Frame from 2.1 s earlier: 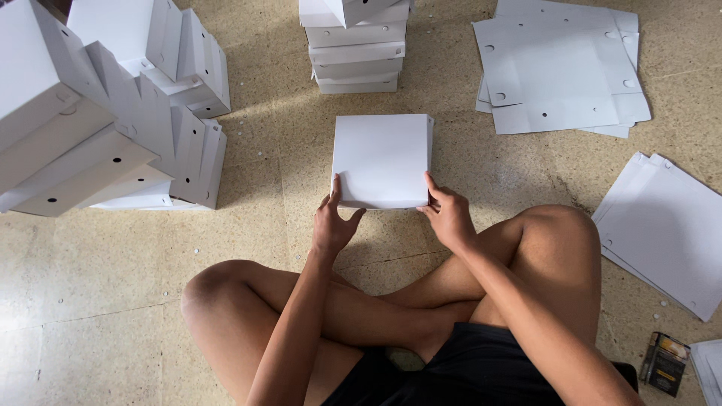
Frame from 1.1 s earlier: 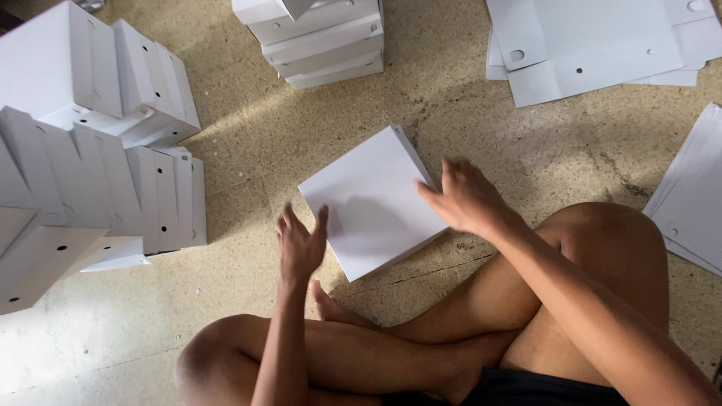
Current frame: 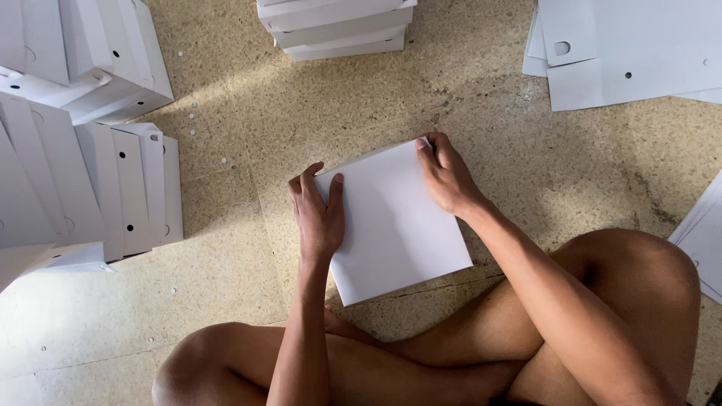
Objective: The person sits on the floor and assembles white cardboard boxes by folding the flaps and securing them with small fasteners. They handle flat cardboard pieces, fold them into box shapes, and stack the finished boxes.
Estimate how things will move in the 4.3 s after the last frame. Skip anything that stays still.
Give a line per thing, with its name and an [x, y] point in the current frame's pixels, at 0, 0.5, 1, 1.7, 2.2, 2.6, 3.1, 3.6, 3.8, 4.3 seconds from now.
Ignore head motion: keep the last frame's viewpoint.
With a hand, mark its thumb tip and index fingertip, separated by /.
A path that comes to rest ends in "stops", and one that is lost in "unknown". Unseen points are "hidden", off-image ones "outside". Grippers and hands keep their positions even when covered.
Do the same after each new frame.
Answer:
closed white cardboard box: [391, 221] [387, 223] [385, 239] [373, 229] [267, 178] [224, 109] [218, 115] stops
cardboard box base with grey inside: [637, 43] [637, 43] [637, 43] [637, 43] [637, 43] [637, 43] [637, 43] [637, 43] [697, 16] outside
left hand: [339, 176]/[321, 166] [345, 177]/[318, 166] [278, 202]/[243, 196] [334, 255]/[311, 248] [265, 228]/[209, 225] [228, 175]/[176, 166] [274, 157]/[209, 133] [524, 242]/[530, 204] [534, 242]/[541, 203] [556, 254]/[543, 213]
right hand: [423, 143]/[420, 143] [421, 142]/[410, 143] [453, 158]/[477, 121] [424, 219]/[427, 221] [320, 178]/[321, 140] [271, 110]/[267, 74] [371, 150]/[382, 123] [617, 134]/[628, 77] [656, 108]/[606, 79] outside

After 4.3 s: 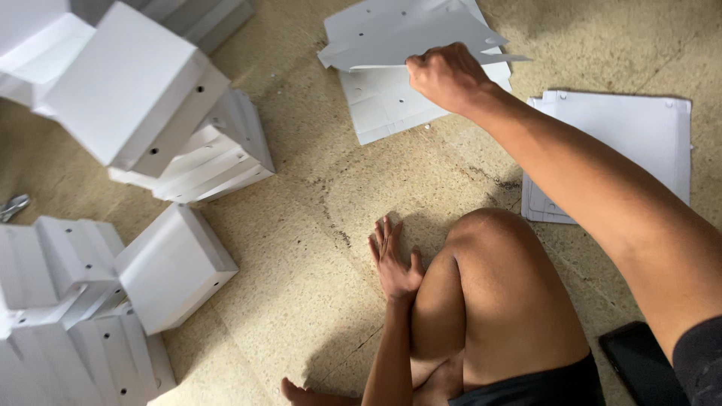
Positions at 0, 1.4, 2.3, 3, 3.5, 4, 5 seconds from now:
cardboard box base with grey inside: [417, 43] [287, 294] [302, 252] [280, 272] [281, 284] [284, 281] [287, 283]
left hand: [416, 247]/[401, 223] [387, 314]/[339, 285] [358, 320]/[356, 311] [336, 318]/[329, 310] [333, 312]/[314, 303] [333, 320]/[325, 312] [340, 317]/[340, 303]
right hand: [428, 67]/[427, 81] [355, 287]/[365, 288] [363, 265]/[369, 264] [348, 302]/[355, 307] [353, 312]/[361, 316] [352, 294]/[354, 285] [351, 297]/[357, 294]

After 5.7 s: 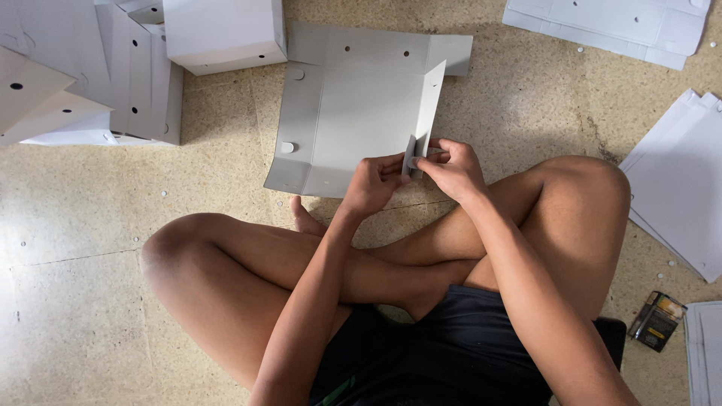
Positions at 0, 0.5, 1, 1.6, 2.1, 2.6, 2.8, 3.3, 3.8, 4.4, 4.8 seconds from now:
cardboard box base with grey inside: [361, 113] [364, 110] [354, 115] [367, 137] [377, 131] [385, 116] [364, 117] [343, 126] [354, 129] [363, 130] [363, 131]
left hand: [415, 181]/[413, 152] [400, 165]/[410, 157] [398, 166]/[404, 151] [488, 40]/[462, 30] [475, 74]/[470, 58] [424, 40]/[425, 34] [416, 86]/[417, 91] [409, 123]/[415, 93] [423, 117]/[426, 103] [422, 97]/[426, 91] [433, 94]/[431, 84]
right hand: [412, 162]/[420, 146] [414, 162]/[421, 142] [386, 160]/[399, 145] [441, 119]/[439, 129] [455, 108]/[459, 86] [467, 85]/[465, 71] [452, 82]/[453, 77] [434, 102]/[435, 105] [432, 97]/[434, 101] [433, 89]/[434, 95] [438, 79]/[432, 96]

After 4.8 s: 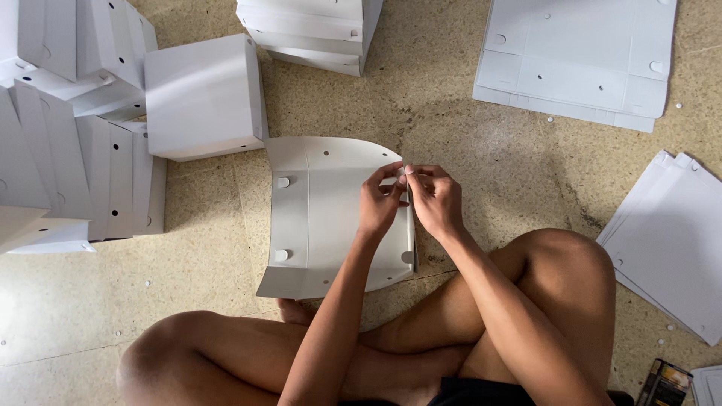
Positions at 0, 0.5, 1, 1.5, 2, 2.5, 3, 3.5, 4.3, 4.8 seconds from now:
cardboard box base with grey inside: [338, 218] [343, 208] [352, 198] [356, 186] [340, 179] [326, 192] [316, 194] [322, 193] [324, 200] [351, 222]
left hand: [406, 176]/[403, 165] [430, 217]/[433, 202] [354, 301]/[349, 270] [388, 261]/[405, 255] [386, 235]/[376, 222] [383, 231]/[388, 230] [387, 235]/[380, 231] [384, 239]/[386, 229] [393, 242]/[389, 235] [395, 143]/[389, 166]
right hand: [408, 169]/[404, 182] [442, 158]/[444, 174] [446, 177]/[442, 177] [412, 203]/[427, 213] [400, 224]/[400, 205] [392, 230]/[390, 213] [388, 236]/[386, 214] [385, 234]/[392, 215] [394, 213]/[393, 203] [405, 209]/[405, 203]

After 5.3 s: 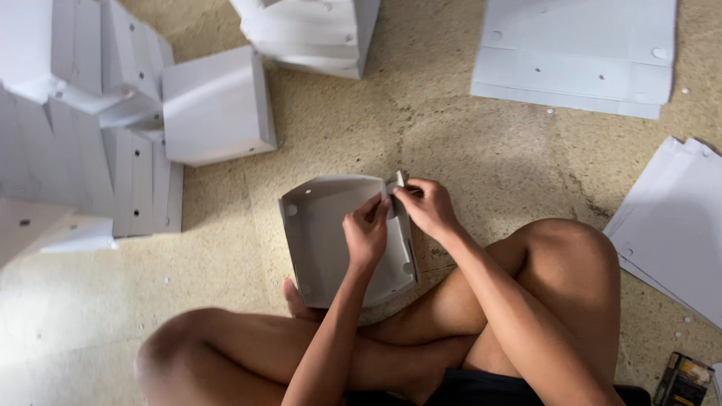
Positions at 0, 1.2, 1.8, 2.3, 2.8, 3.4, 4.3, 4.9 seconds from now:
cardboard box base with grey inside: [349, 240] [347, 249] [331, 225] [348, 204] [367, 215] [367, 217] [347, 188] [347, 188]
left hand: [384, 203]/[382, 197] [381, 199]/[383, 188] [391, 201]/[390, 179] [364, 284]/[379, 270] [333, 225]/[310, 194] [333, 230]/[313, 192] [340, 241]/[294, 202] [398, 271]/[412, 240]
right hand: [396, 191]/[399, 201] [395, 191]/[395, 201] [386, 185]/[383, 188] [405, 181]/[412, 165] [412, 173]/[420, 169] [408, 166]/[425, 156] [391, 251]/[424, 174] [641, 302]/[661, 278]

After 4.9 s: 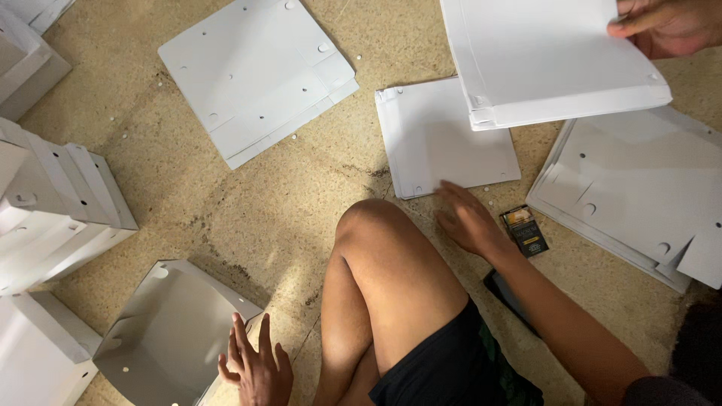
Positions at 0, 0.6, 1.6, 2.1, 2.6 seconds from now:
cardboard box base with grey inside: [175, 336] [175, 336] [166, 349] [162, 368] outside
flat white cardboard lid sheet: hidden [445, 145] [436, 150] [371, 112] [301, 70]
left hand: [282, 350]/[267, 319] [280, 353]/[266, 322] [266, 356]/[252, 325] [263, 377]/[242, 338] [225, 405]/[207, 375]
right hand: [438, 213]/[433, 188] [435, 206]/[440, 198] [444, 192]/[440, 185] unknown

